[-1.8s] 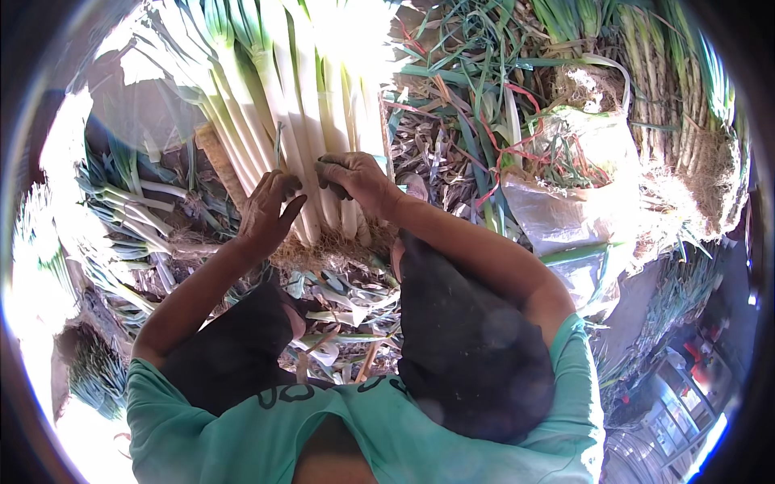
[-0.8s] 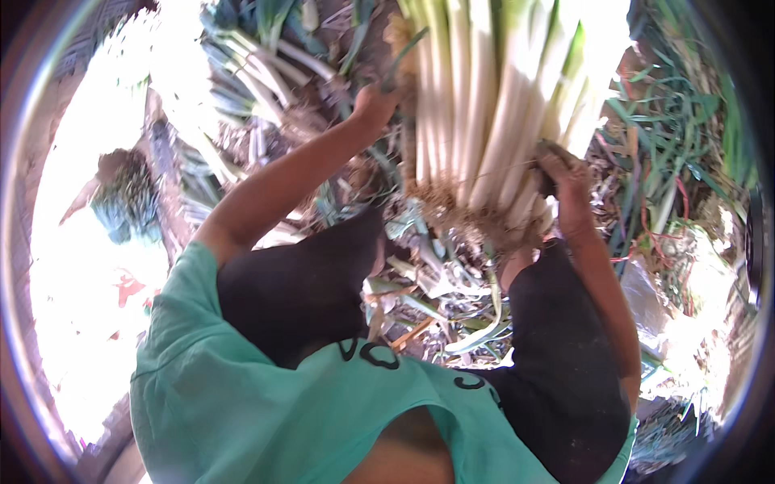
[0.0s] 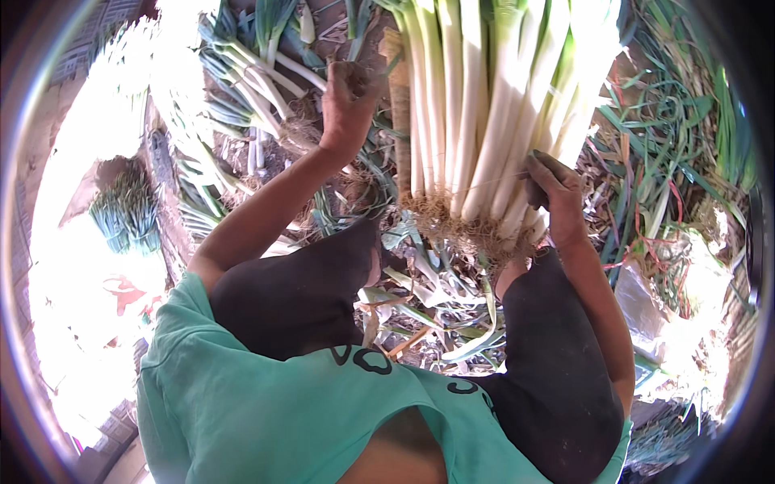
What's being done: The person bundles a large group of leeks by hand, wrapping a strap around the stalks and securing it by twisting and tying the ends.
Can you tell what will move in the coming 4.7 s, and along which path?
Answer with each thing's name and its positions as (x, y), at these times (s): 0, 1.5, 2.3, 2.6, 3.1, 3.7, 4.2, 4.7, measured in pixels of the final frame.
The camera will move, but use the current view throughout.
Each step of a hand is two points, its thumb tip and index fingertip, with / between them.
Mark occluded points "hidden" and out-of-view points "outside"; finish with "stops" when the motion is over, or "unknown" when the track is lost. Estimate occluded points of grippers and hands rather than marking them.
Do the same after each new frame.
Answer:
green leaf strap: (385, 73) (418, 93) (432, 164) (505, 179) (493, 188) (503, 179) (470, 170) (456, 129)
left hand: (383, 80)/(367, 73) (446, 104)/(451, 131) (512, 185)/(504, 181) (516, 175)/(511, 173) (508, 183)/(499, 178) (492, 174)/(486, 166) (454, 128)/(437, 152) (479, 119)/(459, 150)
right hand: (533, 160)/(522, 173) (523, 189)/(529, 202) (480, 169)/(475, 179) (522, 166)/(524, 158) (510, 175)/(513, 160) (535, 183)/(532, 197) (512, 175)/(509, 186) (501, 133)/(491, 148)

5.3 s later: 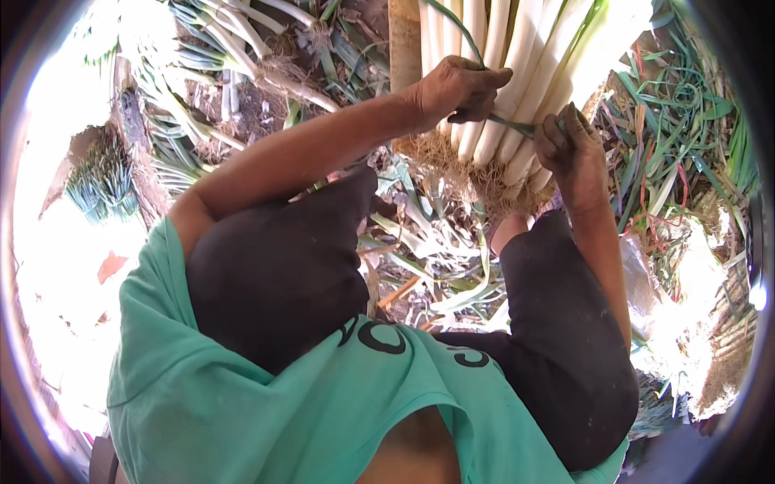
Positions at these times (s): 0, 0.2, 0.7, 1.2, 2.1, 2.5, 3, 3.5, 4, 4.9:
green leaf strap: (506, 122) (509, 127) (526, 116) (550, 107) (549, 112) (555, 165) (559, 124) (474, 107) (439, 103) (562, 128)
left hand: (509, 73)/(477, 109) (505, 71)/(470, 103) (506, 129)/(487, 115) (545, 130)/(548, 145) (537, 119)/(519, 139) (522, 136)/(519, 139) (560, 127)/(516, 127) (518, 164)/(515, 163) (541, 159)/(550, 157) (554, 139)/(531, 131)
right hand: (568, 107)/(563, 125) (566, 109)/(560, 125) (565, 104)/(557, 122) (570, 106)/(553, 111) (571, 137)/(565, 150) (578, 156)/(562, 163) (462, 172)/(462, 168) (388, 130)/(403, 127) (454, 112)/(458, 108) (455, 137)/(467, 122)

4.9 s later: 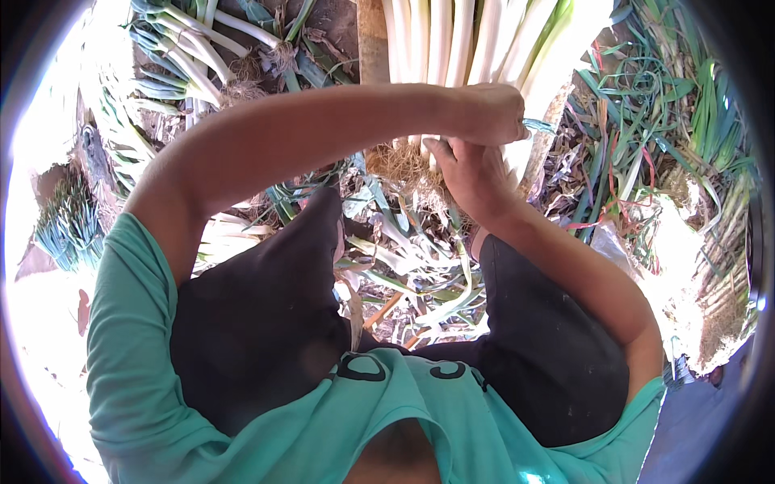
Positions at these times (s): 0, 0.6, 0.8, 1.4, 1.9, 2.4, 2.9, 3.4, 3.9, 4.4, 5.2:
green leaf strap: (533, 125) (411, 103) (408, 103) (492, 108) (495, 119) (489, 123) (491, 122) (475, 126) (454, 116) (499, 124) (505, 120)
left hand: (526, 136)/(503, 130) (481, 171)/(481, 168) (491, 180)/(490, 179) (491, 102)/(489, 121) (495, 107)/(485, 130) (493, 107)/(476, 132) (489, 109)/(478, 132) (486, 103)/(483, 121) (494, 82)/(463, 74) (490, 102)/(489, 97) (498, 134)/(493, 130)
right hand: (431, 145)/(441, 129) (448, 127)/(441, 121) (451, 129)/(438, 126) (503, 106)/(508, 109) (508, 129)/(509, 119) (503, 142)/(503, 131) (507, 133)/(510, 121) (469, 171)/(475, 168) (495, 111)/(486, 116) (518, 104)/(507, 103) (518, 105)/(514, 97)

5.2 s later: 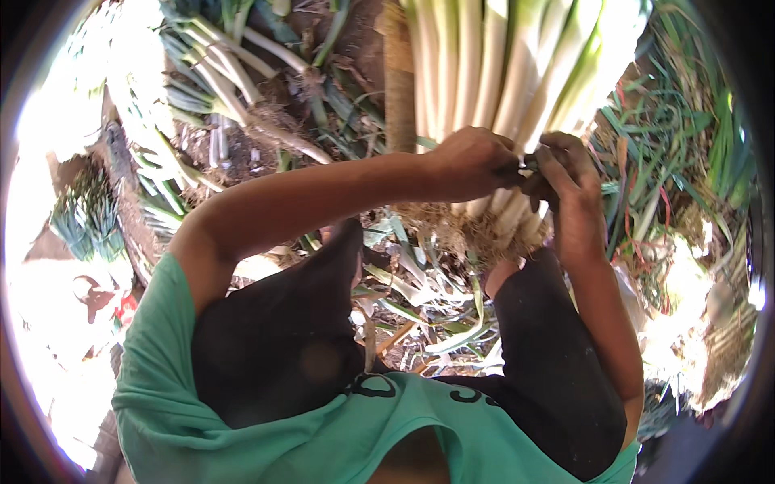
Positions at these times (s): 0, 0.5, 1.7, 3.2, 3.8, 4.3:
green leaf strap: (526, 165) (500, 203) (502, 189) (444, 162) stops
single thick leek: (230, 102) (230, 102) (230, 102) (230, 102) (251, 93) (207, 117)
left hand: (518, 183)/(513, 178) (517, 180)/(505, 168) (513, 167)/(510, 156) (415, 136)/(418, 126) (265, 109)/(274, 112) (173, 108)/(179, 111)
right hand: (539, 156)/(536, 146) (511, 181)/(514, 177) (522, 167)/(523, 171) (563, 127)/(561, 124) (548, 168)/(548, 155) (554, 165)/(553, 157)

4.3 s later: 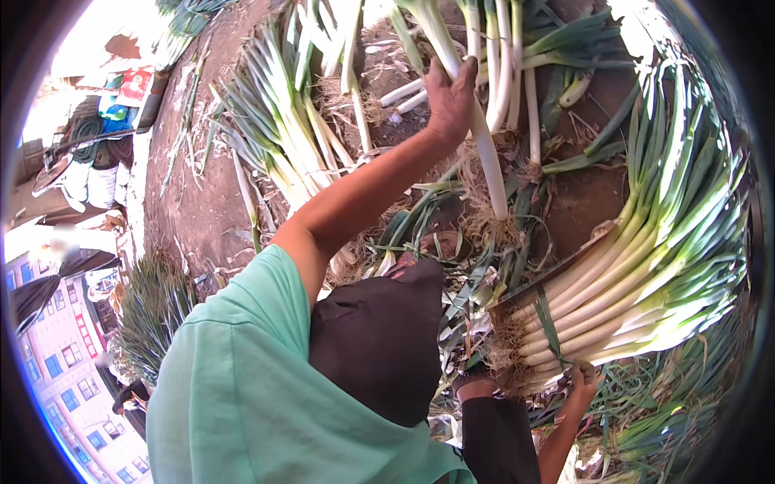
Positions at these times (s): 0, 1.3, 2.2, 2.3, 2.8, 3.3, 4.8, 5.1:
green leaf strap: (549, 329) (547, 325) (541, 329) (539, 324) (532, 312) (547, 331) stops
single thick leek: (467, 103) (639, 298) (621, 265) (616, 260) (614, 266) (604, 259) (606, 268) (614, 250)
left hand: (470, 65)/(457, 65) (528, 299)/(541, 296) (514, 311)/(535, 306) (514, 308)/(537, 304) (516, 304)/(531, 305) (519, 304)/(537, 307) (517, 310)/(533, 306) (519, 311)/(533, 306)
right hand: (577, 368)/(579, 363) (646, 285)/(635, 276) (628, 240)/(642, 246) (620, 235)/(640, 241) (581, 264)/(612, 270) (621, 230)/(648, 220) (619, 232)/(622, 214) (621, 244)/(626, 253)

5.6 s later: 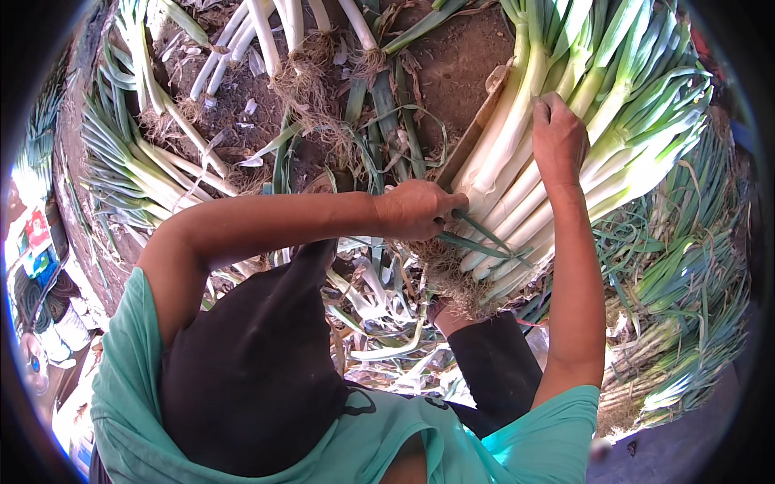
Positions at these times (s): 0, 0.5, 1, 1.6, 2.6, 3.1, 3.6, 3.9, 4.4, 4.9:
single thick leek: (523, 103) (523, 103) (523, 103) (523, 103) (523, 103) (513, 141) (525, 113) (533, 99) (530, 104) (532, 96)
leek outer leaf strip: hidden hidden (569, 92) (599, 204) (616, 283) hidden hidden hidden hidden hidden
left hand: (438, 225)/(461, 209) (437, 226)/(459, 209) (436, 226)/(463, 210) (438, 217)/(461, 209) (441, 215)/(454, 209) (429, 222)/(454, 214) (430, 227)/(469, 202) (461, 205)/(485, 164) (529, 141)/(497, 92) (530, 131)/(511, 98)
right hand: (537, 97)/(542, 104) (543, 41)/(544, 49) (589, 83)/(583, 88) (613, 174)/(600, 179) (613, 295)/(624, 282) (530, 108)/(528, 82) (528, 70)/(533, 49) (528, 41)/(529, 17) (542, 54)/(539, 39) (543, 46)/(546, 19)

